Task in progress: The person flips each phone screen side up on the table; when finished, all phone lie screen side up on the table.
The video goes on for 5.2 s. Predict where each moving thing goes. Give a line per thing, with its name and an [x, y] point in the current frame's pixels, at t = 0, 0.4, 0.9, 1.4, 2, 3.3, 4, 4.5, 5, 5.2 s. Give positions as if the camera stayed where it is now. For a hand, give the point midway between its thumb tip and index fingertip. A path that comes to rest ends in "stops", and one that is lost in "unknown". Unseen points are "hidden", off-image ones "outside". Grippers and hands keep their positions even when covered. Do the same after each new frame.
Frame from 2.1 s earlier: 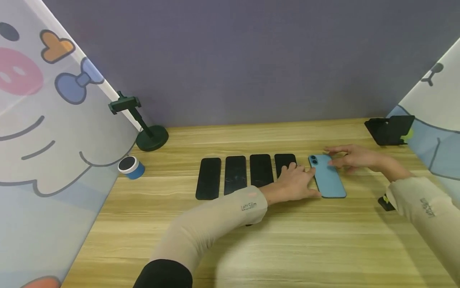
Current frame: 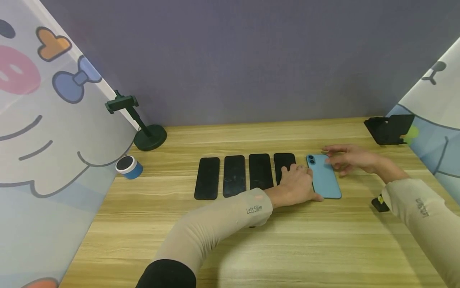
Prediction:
left hand: [323, 186] [323, 186] [323, 186] [323, 186] [324, 186] [326, 184] [342, 184] [343, 184] [340, 181] [338, 179]

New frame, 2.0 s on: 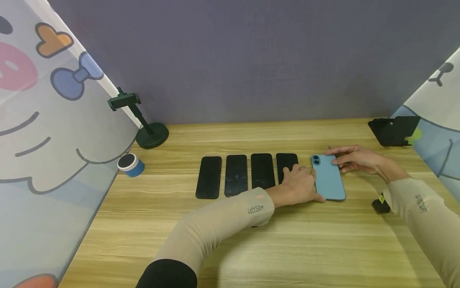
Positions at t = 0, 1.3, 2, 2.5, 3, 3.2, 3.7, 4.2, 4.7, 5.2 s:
light blue phone: [328, 178] [325, 173] [325, 173] [326, 173] [325, 171] [325, 170] [326, 164] [320, 164] [320, 163] [324, 161]
left hand: [327, 187] [329, 185] [345, 185] [347, 186] [344, 183] [342, 181] [329, 175] [318, 163] [318, 161] [321, 164]
right hand: [334, 159] [333, 155] [333, 154] [333, 155] [331, 152] [333, 150] [333, 145] [340, 149] stops

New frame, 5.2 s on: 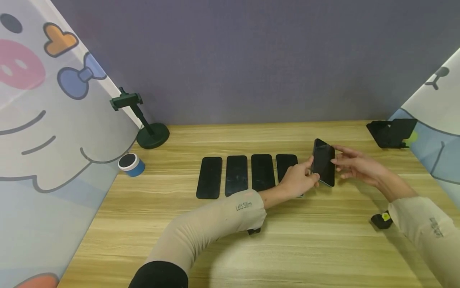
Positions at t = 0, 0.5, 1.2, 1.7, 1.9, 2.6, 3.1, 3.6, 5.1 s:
light blue phone: [323, 162] [326, 165] [325, 168] [323, 175] [323, 176] [322, 176] stops
left hand: [321, 165] [321, 172] [321, 177] [321, 181] [321, 183] [319, 183] [320, 186] [322, 187] [317, 187]
right hand: [339, 153] [340, 152] [336, 155] [335, 162] [335, 163] [330, 161] [329, 163] stops

